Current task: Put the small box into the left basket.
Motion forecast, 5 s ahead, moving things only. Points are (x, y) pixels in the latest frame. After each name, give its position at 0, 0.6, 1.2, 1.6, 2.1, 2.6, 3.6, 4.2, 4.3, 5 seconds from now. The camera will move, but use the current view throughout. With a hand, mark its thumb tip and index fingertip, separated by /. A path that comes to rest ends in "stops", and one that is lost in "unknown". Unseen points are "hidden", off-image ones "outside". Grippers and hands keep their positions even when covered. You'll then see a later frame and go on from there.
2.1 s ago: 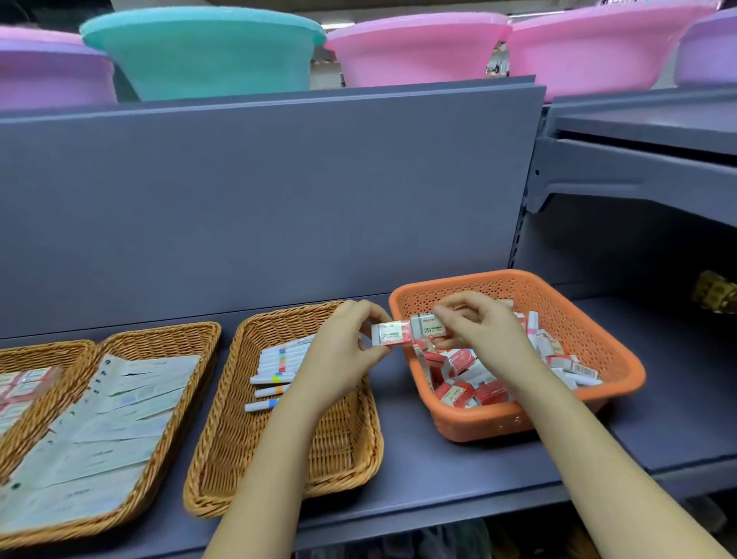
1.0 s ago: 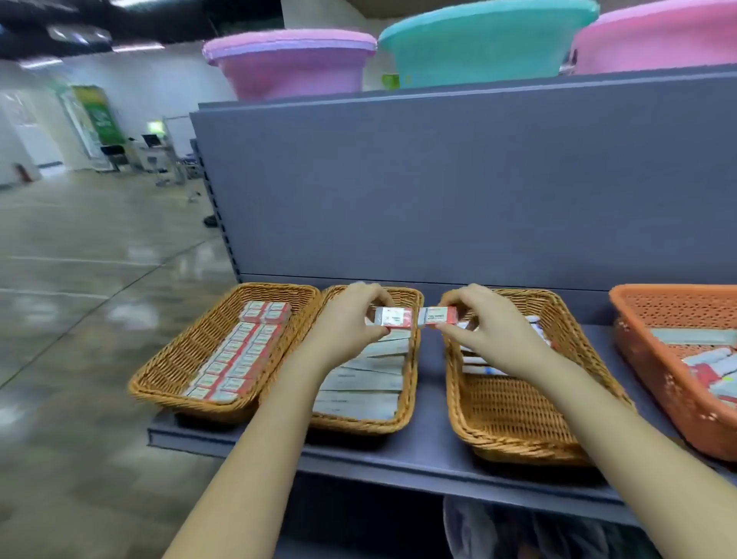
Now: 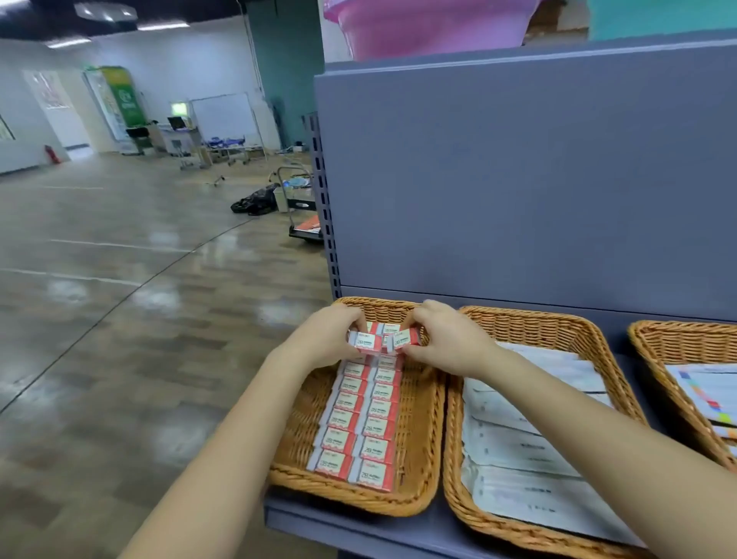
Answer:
small red and white box: (402, 339) (391, 358) stops
left hand: (370, 350)/(369, 330) (365, 358)/(369, 339) (366, 352)/(370, 339) (375, 337)/(372, 329) (534, 359)/(525, 332) outside outside outside outside outside
right hand: (394, 341)/(399, 320) (378, 356)/(394, 335) (382, 354)/(392, 336) (387, 341)/(396, 328) (549, 360)/(561, 342) outside outside outside outside outside

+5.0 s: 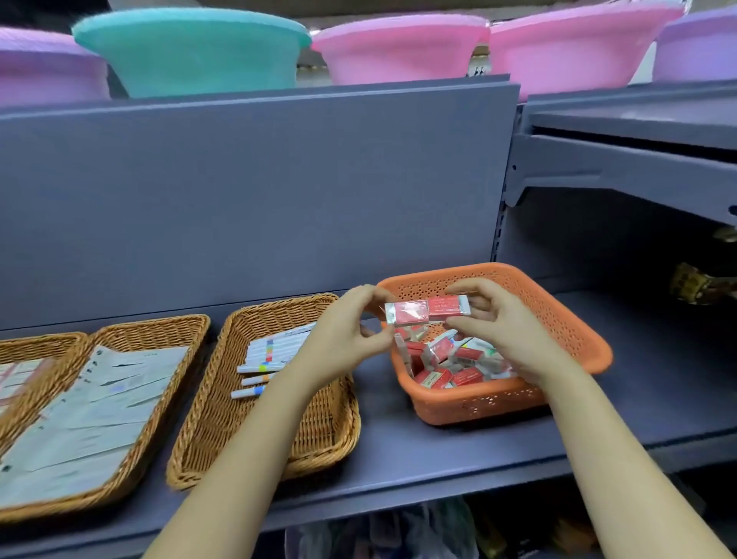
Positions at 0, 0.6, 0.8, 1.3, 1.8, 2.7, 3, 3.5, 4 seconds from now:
small red and white box: (407, 311) (304, 298) (281, 309) (228, 332) (27, 382) outside outside outside hidden
small red and white box: (449, 305) (341, 297) (316, 303) (269, 322) (72, 373) outside outside outside hidden
left hand: (392, 329)/(399, 307) (292, 288)/(310, 311) (270, 300)/(293, 305) (237, 343)/(247, 317) (42, 394)/(49, 371) outside outside outside (40, 363)/(59, 344)
right hand: (445, 322)/(442, 294) (342, 315)/(339, 295) (318, 320)/(309, 299) (269, 331)/(266, 308) (79, 378)/(83, 361) outside outside outside (49, 368)/(72, 349)

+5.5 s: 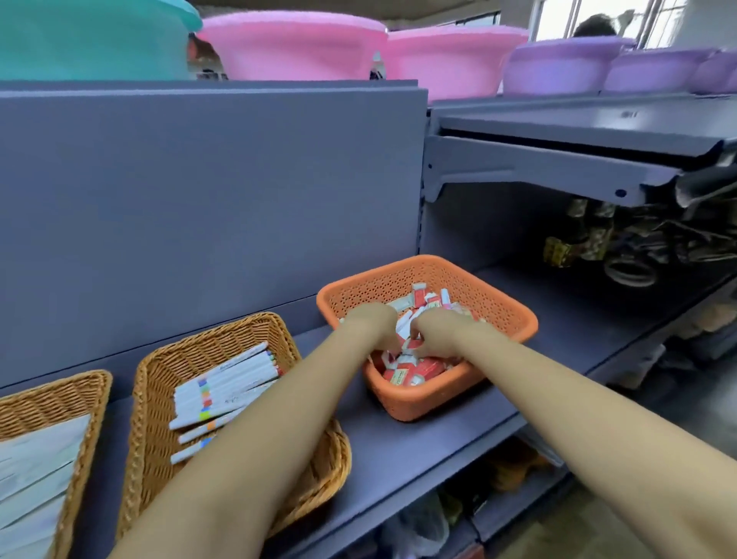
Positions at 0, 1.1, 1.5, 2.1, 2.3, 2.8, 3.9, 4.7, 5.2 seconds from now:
small red and white box: hidden (256, 338) (64, 433) outside outside outside outside outside outside
small red and white box: hidden (309, 325) (151, 405) outside outside outside outside outside outside
left hand: (398, 344)/(382, 340) (255, 350)/(268, 322) (90, 436)/(114, 395) outside outside outside outside outside outside
right hand: (411, 347)/(416, 338) (309, 330)/(298, 310) (160, 405)/(149, 382) (8, 428)/(5, 403) outside outside outside outside outside

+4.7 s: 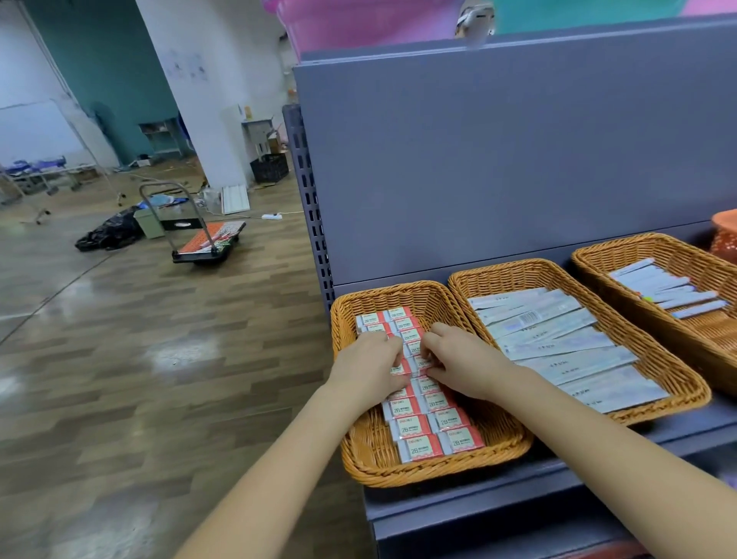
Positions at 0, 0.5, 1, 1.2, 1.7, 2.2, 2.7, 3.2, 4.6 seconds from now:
small red and white box: hidden hidden hidden hidden hidden hidden hidden outside (717, 296)
left hand: (413, 367)/(400, 354) (518, 324)/(499, 299) outside/(697, 279) outside outside outside outside outside (667, 310)/(674, 283)
right hand: (420, 359)/(417, 347) (525, 319)/(516, 293) outside/(731, 272) outside outside outside outside outside (705, 303)/(691, 285)

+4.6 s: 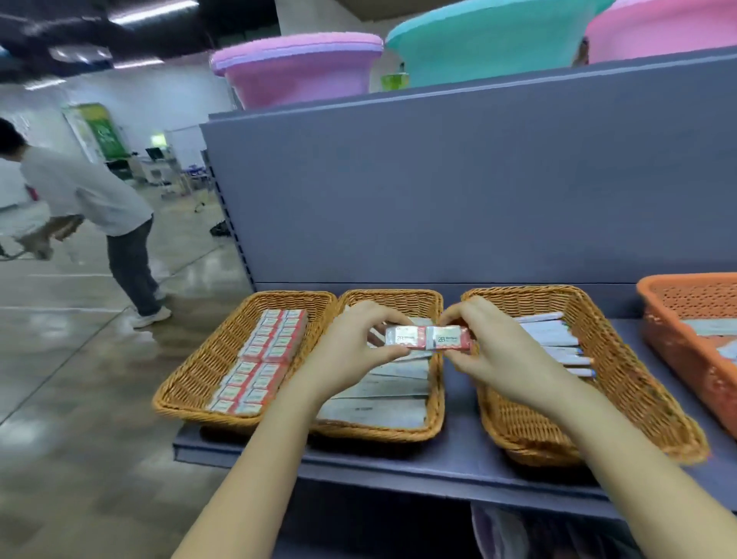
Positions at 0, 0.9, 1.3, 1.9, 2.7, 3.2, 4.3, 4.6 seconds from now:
small red and white box: (405, 337) (244, 346) (235, 362) (232, 361) (238, 361) (242, 362) hidden hidden
small red and white box: (449, 337) (265, 340) (259, 362) (256, 363) (265, 363) (271, 363) hidden hidden
left hand: (408, 347)/(416, 323) (254, 355)/(263, 338) (248, 368)/(260, 351) (249, 361)/(256, 350) (325, 325)/(331, 310) (500, 333)/(484, 315) outside outside
right hand: (445, 349)/(438, 329) (265, 347)/(269, 333) (258, 364)/(268, 350) (261, 360)/(268, 347) (346, 333)/(359, 311) (519, 350)/(530, 323) outside outside

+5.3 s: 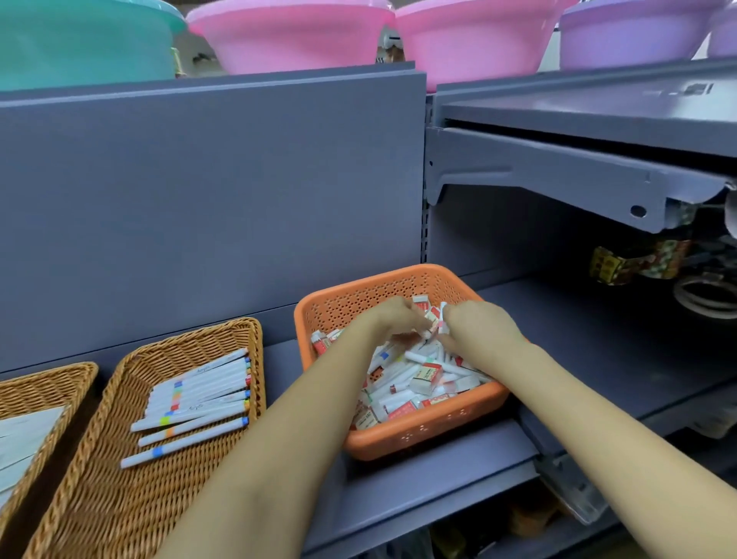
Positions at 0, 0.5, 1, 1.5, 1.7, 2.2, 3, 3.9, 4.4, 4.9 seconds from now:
small red and white box: hidden (363, 299) (336, 320) (220, 374) (123, 421) outside outside outside outside outside
small red and white box: hidden (410, 308) (382, 322) (279, 359) (193, 399) outside outside outside outside hidden
left hand: (429, 329)/(426, 326) (366, 308)/(371, 291) (339, 336)/(334, 308) (225, 384)/(215, 359) (124, 436)/(116, 406) outside outside outside outside outside
right hand: (440, 323)/(448, 317) (395, 316)/(398, 295) (379, 335)/(367, 303) (280, 375)/(260, 355) (197, 417)/(174, 390) outside outside outside outside outside

